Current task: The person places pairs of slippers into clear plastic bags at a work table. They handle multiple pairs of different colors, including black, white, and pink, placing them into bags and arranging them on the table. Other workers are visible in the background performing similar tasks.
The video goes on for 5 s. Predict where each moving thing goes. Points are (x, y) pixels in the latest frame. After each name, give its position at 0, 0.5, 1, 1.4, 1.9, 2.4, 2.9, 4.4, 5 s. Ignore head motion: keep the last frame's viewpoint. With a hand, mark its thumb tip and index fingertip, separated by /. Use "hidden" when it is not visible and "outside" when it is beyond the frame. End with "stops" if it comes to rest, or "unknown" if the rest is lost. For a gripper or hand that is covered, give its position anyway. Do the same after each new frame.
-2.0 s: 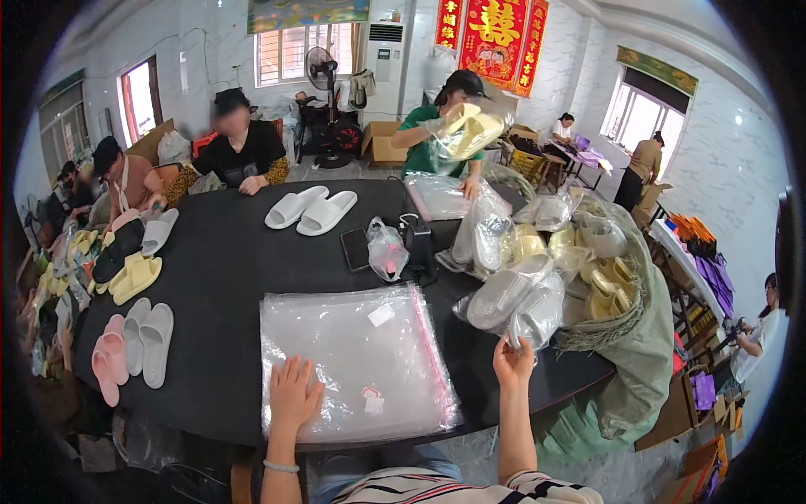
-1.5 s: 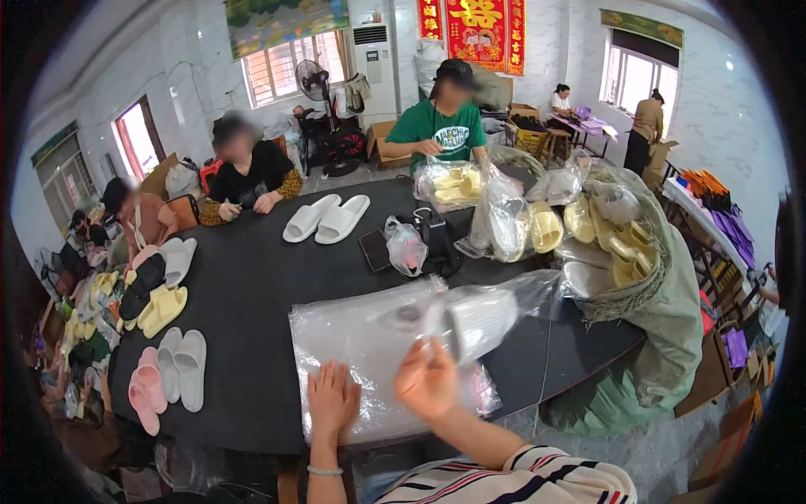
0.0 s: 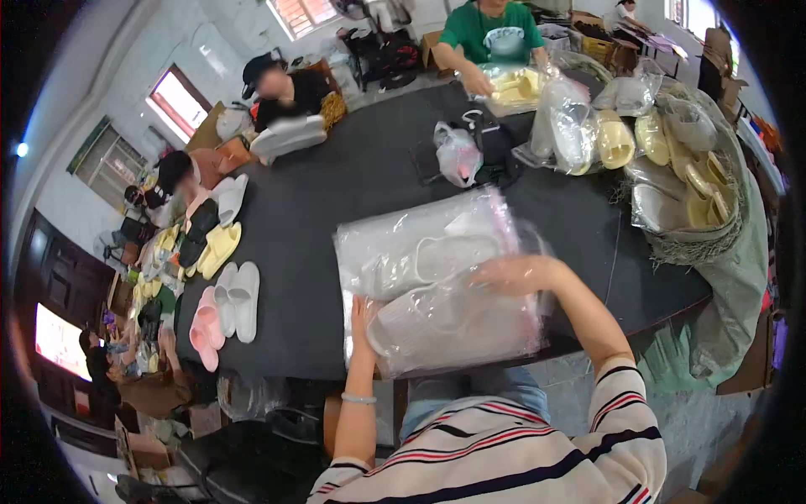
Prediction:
pair of white slippers: (435, 300) (436, 305) (434, 288) (429, 299) (430, 298) (438, 283) (478, 229) (465, 274) (459, 274)
clear plastic bag: (451, 300) (466, 288) (482, 242) (470, 250) (475, 261) (489, 249) (487, 233) (451, 279) (445, 278)
left hand: (375, 307)/(384, 295) (389, 323)/(383, 303) (401, 314)/(398, 297) (400, 317)/(399, 302) (360, 328)/(358, 316) (340, 339)/(347, 340) (316, 330)/(319, 333) (355, 331)/(345, 321) (327, 263)/(323, 258)
right hand: (490, 300)/(466, 278) (421, 310)/(410, 287) (409, 319)/(407, 298) (403, 325)/(411, 310) (413, 316)/(415, 305) (410, 289)/(406, 276) (457, 240)/(459, 227) (454, 285)/(446, 277) (450, 285)/(443, 278)

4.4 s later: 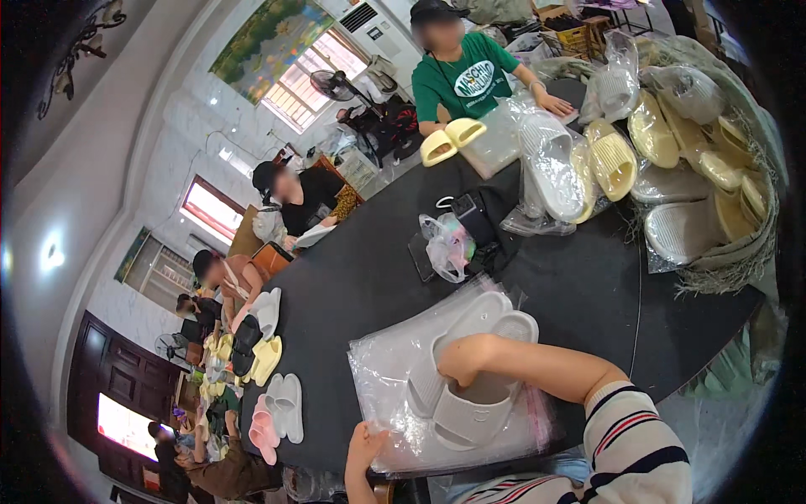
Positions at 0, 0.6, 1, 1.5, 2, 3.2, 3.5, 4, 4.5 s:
pair of white slippers: (476, 372) (472, 372) (471, 371) (389, 359) (417, 386) (414, 385) (417, 386) (387, 385) (300, 420)
clear plastic bag: (441, 397) (443, 390) (425, 405) stops
left hand: (384, 431)/(377, 422) (355, 371)/(351, 366) (398, 394)/(381, 372) (415, 407)/(397, 383) (416, 404)/(393, 379) (410, 391)/(408, 382) (437, 389)/(421, 371) (418, 392)/(388, 380) (305, 415)/(302, 414)
right hand: (464, 386)/(457, 377) (461, 386)/(455, 378) (463, 385)/(457, 378) (407, 365)/(406, 348) (432, 382)/(446, 373) (447, 362)/(442, 356) (478, 355)/(469, 348) (459, 360)/(464, 348) (488, 370)/(461, 359)

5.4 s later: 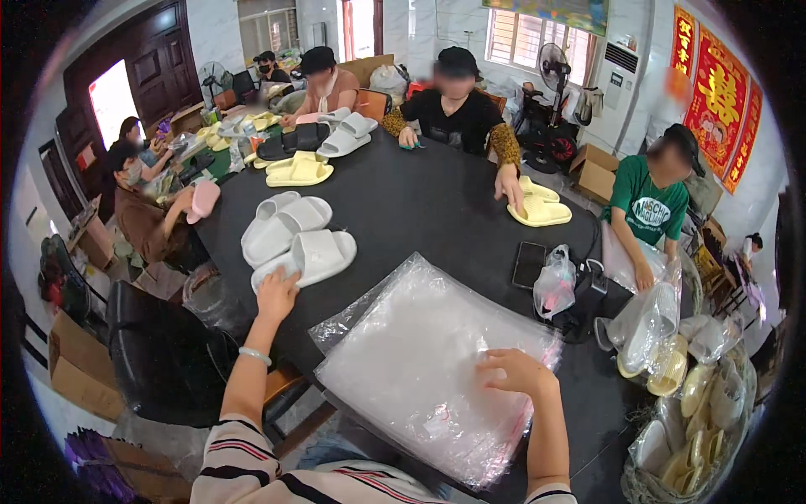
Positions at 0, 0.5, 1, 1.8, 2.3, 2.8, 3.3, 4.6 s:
pair of white slippers: (300, 246) (277, 221) stops
clear plastic bag: (422, 359) (422, 359) (440, 362) (464, 379) (470, 383) stops
stack of clear plastic bags: (435, 372) (435, 372) (435, 372) (454, 372) stops
left hand: (294, 289)/(298, 272) (275, 255)/(275, 238) (349, 311)/(356, 304) (350, 344)/(357, 319) (388, 350)/(399, 320) (398, 354)/(404, 324) unknown
right hand: (486, 388)/(480, 369) (485, 387)/(478, 367) (481, 386)/(479, 368) (510, 400)/(539, 380) (511, 404)/(529, 383) (428, 411)/(439, 379) (442, 459)/(454, 433) (597, 399)/(608, 384)

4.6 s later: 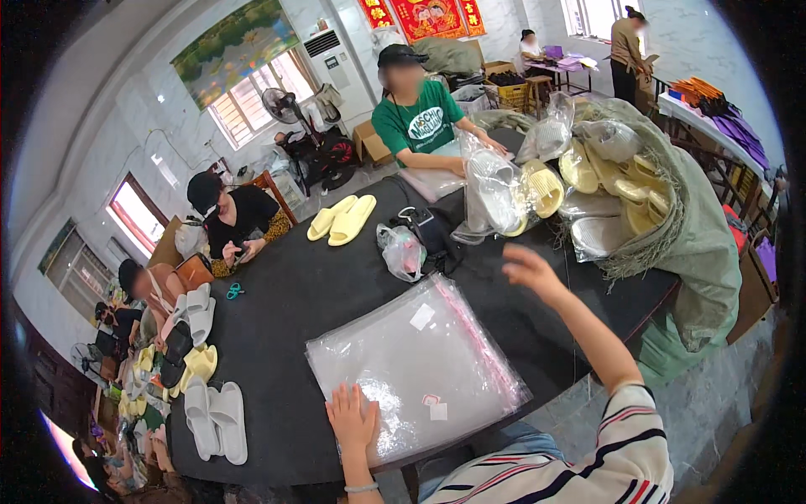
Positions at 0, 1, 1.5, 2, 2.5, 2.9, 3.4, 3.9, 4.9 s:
pair of white slippers: (492, 192) (535, 240) (422, 374) (419, 377) (406, 380) (405, 381) (427, 366) (535, 293) (546, 257)
clear plastic bag: (487, 197) (523, 231) (426, 369) (436, 370) (423, 376) (415, 376) (407, 377) (423, 366) (427, 376)
left hand: (377, 404)/(355, 386) (378, 402)/(357, 383) (372, 406)/(363, 386) (377, 422)/(366, 391) (334, 399)/(345, 383) (338, 402)/(346, 393) (344, 405)/(350, 403) (343, 404)/(353, 403) (338, 411)/(347, 406)
right hand: (513, 272)/(511, 255) (562, 173)/(536, 171) (486, 258)/(465, 264) (453, 376)/(433, 359) (427, 383)/(413, 366) (419, 374)/(430, 354) (467, 344)/(475, 330) (581, 279)/(584, 272) (570, 289)/(590, 272)

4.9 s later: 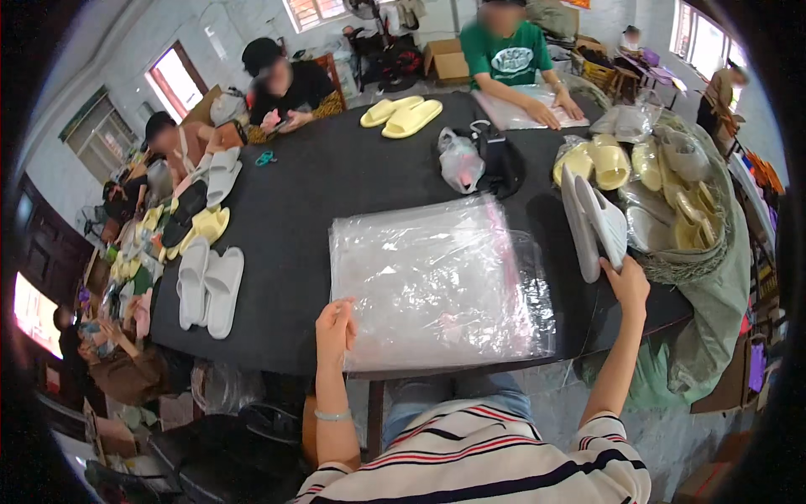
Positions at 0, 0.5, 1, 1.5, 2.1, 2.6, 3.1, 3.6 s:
pair of white slippers: (592, 224) (562, 244) stops
clear plastic bag: (447, 292) (428, 308) (426, 308) (422, 303) (423, 292) (425, 284) (425, 284) (417, 295)
stack of clear plastic bags: (426, 283) (426, 283) (426, 283) (426, 283) (424, 291) (422, 287) (414, 282) (407, 296)
left hand: (345, 302)/(354, 300) (347, 313)/(358, 312) (350, 316)/(346, 307) (340, 271)/(343, 272) (342, 272)/(309, 256) (353, 284)/(320, 270) (350, 282)/(347, 290) (325, 288)/(331, 292)
right hand: (607, 263)/(628, 257) (483, 270)/(483, 234) (455, 229)/(472, 226) (479, 258)/(476, 235) (518, 253)/(527, 218) (486, 335)/(483, 298) (482, 334)/(481, 297) (489, 323)/(486, 292)

